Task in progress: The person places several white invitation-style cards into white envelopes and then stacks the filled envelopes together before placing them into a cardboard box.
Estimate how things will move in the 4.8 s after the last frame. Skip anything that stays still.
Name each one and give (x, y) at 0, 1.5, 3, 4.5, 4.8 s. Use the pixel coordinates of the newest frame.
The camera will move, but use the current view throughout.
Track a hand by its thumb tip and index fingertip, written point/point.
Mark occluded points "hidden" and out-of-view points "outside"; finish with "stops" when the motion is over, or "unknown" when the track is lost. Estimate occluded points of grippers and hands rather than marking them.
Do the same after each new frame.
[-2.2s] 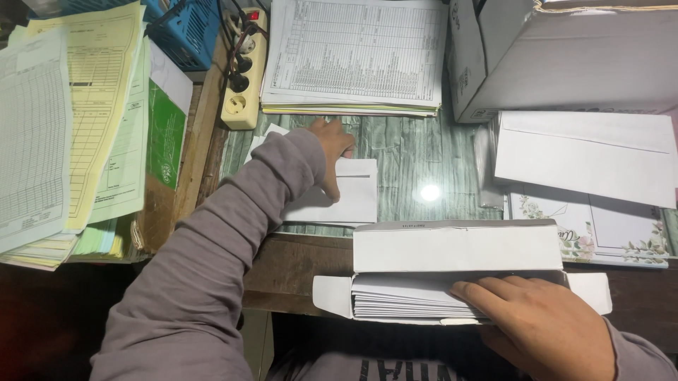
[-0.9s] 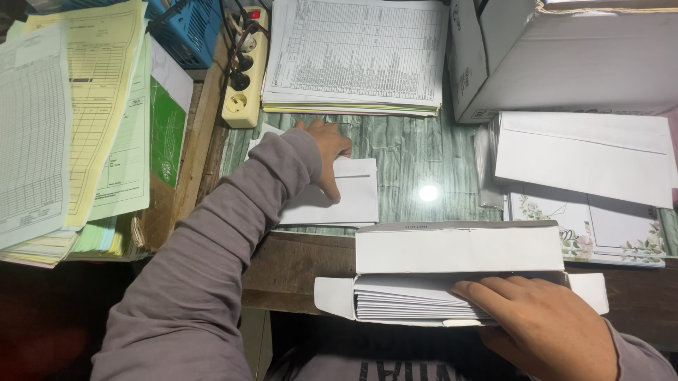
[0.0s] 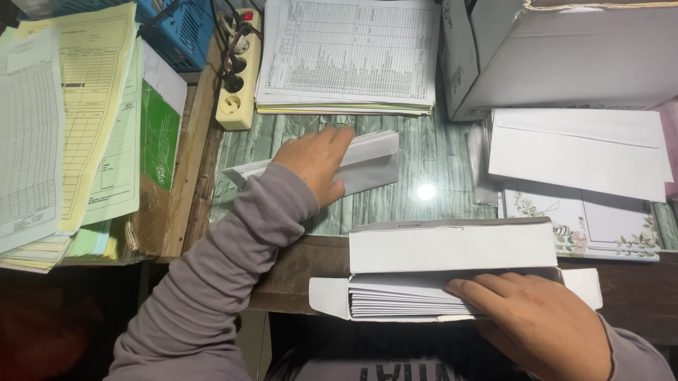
bunch of white envelopes: (316, 171) (579, 226) (460, 280) (479, 278) (479, 279)
blue and white envelope box: (456, 278) (461, 295) (446, 258) (443, 279) (436, 270)
left hand: (343, 182)/(347, 143) (450, 264)/(459, 223) (482, 286)/(518, 258) (336, 280)/(341, 270) (335, 280)/(342, 276)
right hand: (485, 316)/(452, 286) (486, 302)/(490, 296) (557, 294)/(570, 265) (555, 278)/(567, 268) (558, 282)/(561, 275)

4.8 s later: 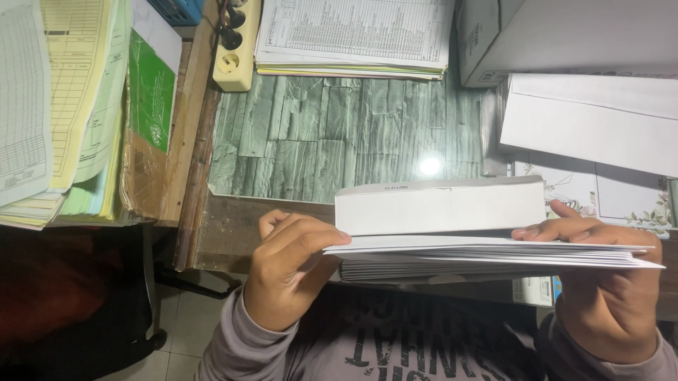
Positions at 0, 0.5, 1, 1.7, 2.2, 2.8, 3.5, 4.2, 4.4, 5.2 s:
bunch of white envelopes: (487, 252) (478, 252) (467, 256) (456, 271) (457, 261) (455, 263) (456, 251) (452, 249) stops
left hand: (338, 248)/(344, 245) (337, 253)/(343, 242) (342, 261)/(348, 239) (328, 285)/(343, 259) (330, 247)/(334, 245) (334, 251)/(342, 252) (330, 241)/(344, 241) (347, 254)/(349, 243) (341, 246)/(348, 240) (344, 248)/(353, 245)
right hand: (570, 257)/(574, 251) (562, 267)/(578, 246) (550, 272)/(579, 242) (569, 299)/(537, 273) (581, 294)/(572, 252) (573, 290)/(564, 277) (597, 271)/(587, 251) (552, 249)/(541, 234) (556, 246)/(547, 231) (549, 246)/(539, 232)

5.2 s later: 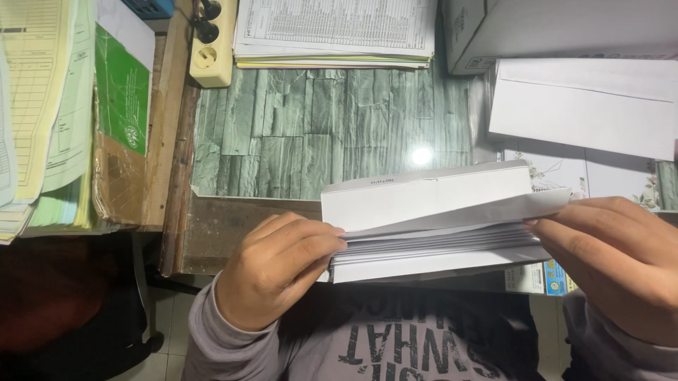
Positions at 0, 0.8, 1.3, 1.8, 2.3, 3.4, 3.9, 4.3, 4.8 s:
blue and white envelope box: (432, 231) (432, 231) (432, 231) (432, 231) (432, 231) (432, 231) (427, 247) (415, 227) (415, 221)
left hand: (332, 247)/(340, 243) (329, 250)/(342, 239) (336, 248)/(354, 239) (353, 286)/(351, 260) (344, 259)/(356, 250) (278, 315)/(249, 206) (362, 301)/(339, 249) (356, 264)/(321, 199) (368, 272)/(326, 198)
right hand: (540, 236)/(530, 221) (557, 234)/(557, 205) (550, 235)/(527, 221) (534, 264)/(522, 242) (527, 254)/(506, 240) (615, 303)/(637, 218) (490, 285)/(500, 223) (477, 257)/(504, 195) (466, 262)/(510, 261)

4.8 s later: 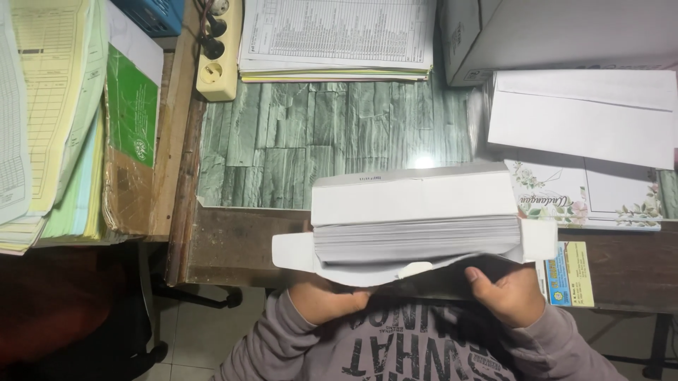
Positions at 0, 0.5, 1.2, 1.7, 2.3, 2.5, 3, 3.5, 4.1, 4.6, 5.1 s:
blue and white envelope box: (415, 233) (392, 234) (172, 156) (180, 153) stops
white printed form sheet: (337, 31) (337, 31) (337, 31) (337, 31) (337, 31) (337, 31) (337, 31) outside outside (355, 27) (307, 13)
left hand: (368, 283)/(328, 210) (328, 261)/(323, 234) (198, 206)/(162, 208) (215, 206)/(207, 241) (240, 280)/(223, 278) (321, 289)/(307, 281) (354, 82)/(358, 63) (346, 75)/(359, 58) (346, 66)/(343, 51) (382, 127)/(380, 134) (316, 158)/(321, 133)
right hand: (468, 273)/(512, 272) (464, 257)/(463, 210) (440, 254)/(436, 202) (439, 258)/(432, 210) (469, 253)/(449, 214) (437, 268)/(434, 254) (408, 232)/(413, 230) (401, 227)/(405, 228) (401, 225)/(403, 225) (424, 187)/(415, 169) (448, 173)/(420, 132)

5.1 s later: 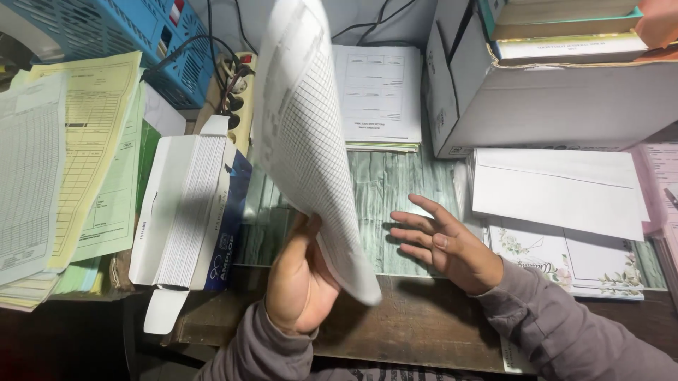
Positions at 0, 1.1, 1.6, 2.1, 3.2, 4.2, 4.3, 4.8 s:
white printed form sheet: (310, 153) (350, 195) (357, 233) (378, 228) (342, 249) (353, 244) (353, 244) (349, 241)
left hand: (314, 222)/(320, 200) (379, 292)/(372, 268) (424, 319)/(413, 274) (358, 304)/(351, 254) (330, 275)/(341, 252) (408, 293)/(396, 220) (408, 293)/(396, 219) (406, 303)/(394, 216)
right hand: (433, 238)/(409, 198) (443, 235)/(414, 205) (450, 219)/(440, 184) (452, 216)/(452, 192) (405, 286)/(395, 247) (399, 248)/(403, 203) (398, 249)/(403, 202) (427, 365)/(409, 294)

